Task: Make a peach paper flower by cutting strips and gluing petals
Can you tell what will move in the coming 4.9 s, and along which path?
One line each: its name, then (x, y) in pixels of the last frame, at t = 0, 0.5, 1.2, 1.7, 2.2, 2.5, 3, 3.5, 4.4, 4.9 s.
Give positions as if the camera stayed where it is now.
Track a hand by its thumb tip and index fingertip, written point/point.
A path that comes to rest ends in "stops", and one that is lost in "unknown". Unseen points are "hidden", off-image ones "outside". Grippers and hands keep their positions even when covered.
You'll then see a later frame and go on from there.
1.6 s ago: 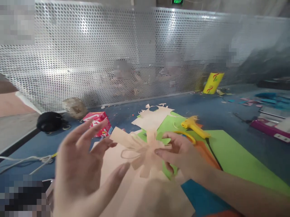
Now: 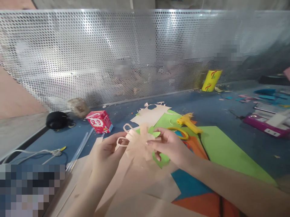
left hand: (129, 139)/(130, 137) (133, 139)/(137, 139) (133, 143)/(134, 144) (133, 139)/(137, 140) (133, 137)/(136, 137) (133, 140)/(135, 135) (132, 141)/(133, 132) (130, 138)/(132, 128) (105, 132)/(132, 127) (129, 136)/(133, 132)

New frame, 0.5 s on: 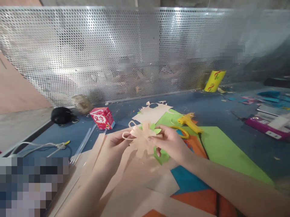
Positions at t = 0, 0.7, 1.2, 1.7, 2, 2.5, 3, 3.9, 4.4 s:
left hand: (135, 135)/(138, 135) (134, 139)/(135, 140) (134, 135)/(138, 136) (134, 134)/(137, 133) (135, 136)/(136, 132) (134, 137)/(135, 129) (132, 134)/(133, 125) (109, 126)/(134, 123) (130, 132)/(135, 128)

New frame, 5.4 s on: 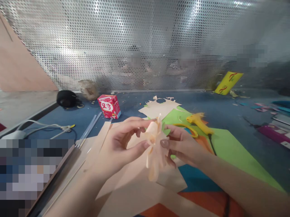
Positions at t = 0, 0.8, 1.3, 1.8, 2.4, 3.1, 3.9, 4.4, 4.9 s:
peach paper flower with green leaves: (157, 145) (163, 150) (164, 155) (161, 146) (157, 139) (156, 136) (156, 136) (154, 136) (152, 139)
left hand: (151, 140)/(155, 123) (154, 145)/(154, 121) (151, 149)/(154, 122) (151, 151)/(149, 126) (149, 136)/(143, 113) (133, 136)/(136, 117) unknown

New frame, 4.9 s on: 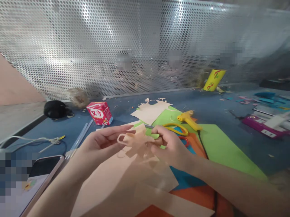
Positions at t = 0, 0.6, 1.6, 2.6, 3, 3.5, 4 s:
left hand: (129, 140)/(133, 128) (129, 151)/(134, 131) (128, 143)/(129, 131) (136, 142)/(134, 128) (136, 139)/(137, 127) (134, 139)/(135, 127) (128, 137)/(130, 122)
right hand: (147, 144)/(152, 142) (147, 149)/(152, 143) (147, 147)/(154, 142) (148, 140)/(153, 136) (148, 139)/(153, 137) (148, 140)/(153, 138) (156, 143)/(153, 141)

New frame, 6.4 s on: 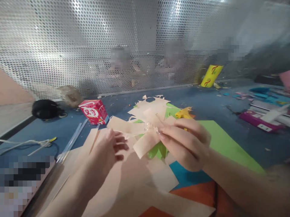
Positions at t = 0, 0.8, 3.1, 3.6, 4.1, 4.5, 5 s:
peach paper flower with green leaves: (146, 130) (133, 125) (129, 127) (129, 126) (128, 124) stops
yellow hot glue gun: (184, 114) (186, 113) hidden hidden (177, 124) (192, 109) (197, 115)
left hand: (123, 135)/(135, 142) (129, 131)/(128, 131) (130, 136)/(133, 135) (129, 136)/(132, 137) (126, 132)/(126, 131) (122, 123)/(122, 124) (126, 125)/(128, 127)
right hand: (164, 139)/(161, 140) (184, 115)/(190, 111) unknown

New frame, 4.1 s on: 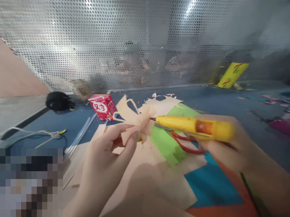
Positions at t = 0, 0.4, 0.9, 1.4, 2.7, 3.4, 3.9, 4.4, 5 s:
peach paper flower with green leaves: (140, 122) (136, 119) (138, 120) (141, 126) (162, 178) (167, 166) (151, 143) (152, 137) (151, 137)
yellow hot glue gun: (199, 127) (209, 111) (217, 117) stops
left hand: (137, 132)/(137, 130) (132, 121)/(131, 121) (137, 123)/(138, 126) (133, 126)/(145, 131) unknown
right hand: (201, 134)/(208, 141) (212, 113)/(214, 112) (150, 138)/(140, 129) (156, 134)/(151, 133) (170, 160)/(172, 155) (175, 160)/(180, 153) (163, 142)/(171, 137) (163, 139)/(177, 137) (160, 141)/(176, 139)

